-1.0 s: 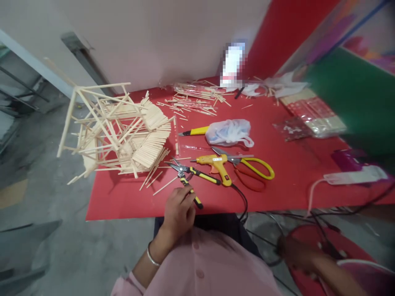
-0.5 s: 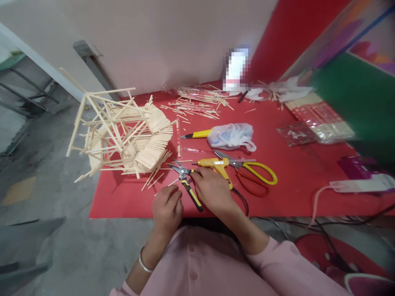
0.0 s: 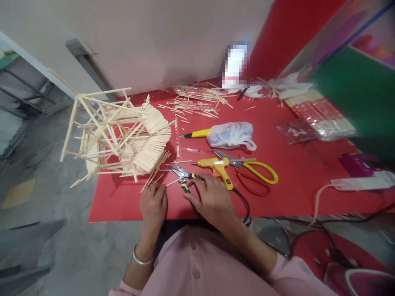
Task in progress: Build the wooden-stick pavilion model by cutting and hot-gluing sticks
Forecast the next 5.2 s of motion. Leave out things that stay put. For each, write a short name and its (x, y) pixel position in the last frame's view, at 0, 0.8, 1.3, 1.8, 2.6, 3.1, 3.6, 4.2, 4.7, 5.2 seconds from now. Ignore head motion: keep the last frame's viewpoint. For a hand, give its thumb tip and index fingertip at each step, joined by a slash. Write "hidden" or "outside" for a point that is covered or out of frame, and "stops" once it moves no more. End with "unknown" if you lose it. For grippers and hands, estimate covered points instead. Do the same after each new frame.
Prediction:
yellow and black snips: (186, 178) (185, 184) (186, 194) (190, 188) (185, 193) (182, 199) (183, 196) (181, 197) (182, 194) (198, 184)
left hand: (163, 190)/(166, 186) (166, 191)/(167, 184) (177, 187)/(180, 185) (96, 217)/(106, 224) (149, 209)/(150, 213) (176, 193)/(177, 204) (178, 194)/(179, 202) (174, 194)/(177, 206) (169, 195)/(173, 195) (199, 214)/(202, 197)
right hand: (187, 192)/(193, 181) (196, 201)/(192, 183) (196, 212)/(189, 194) (200, 208)/(197, 191) (197, 212)/(194, 196) (191, 217)/(194, 192) (198, 214)/(197, 187) (198, 214)/(195, 188) (197, 214)/(197, 186) (201, 208)/(207, 178)

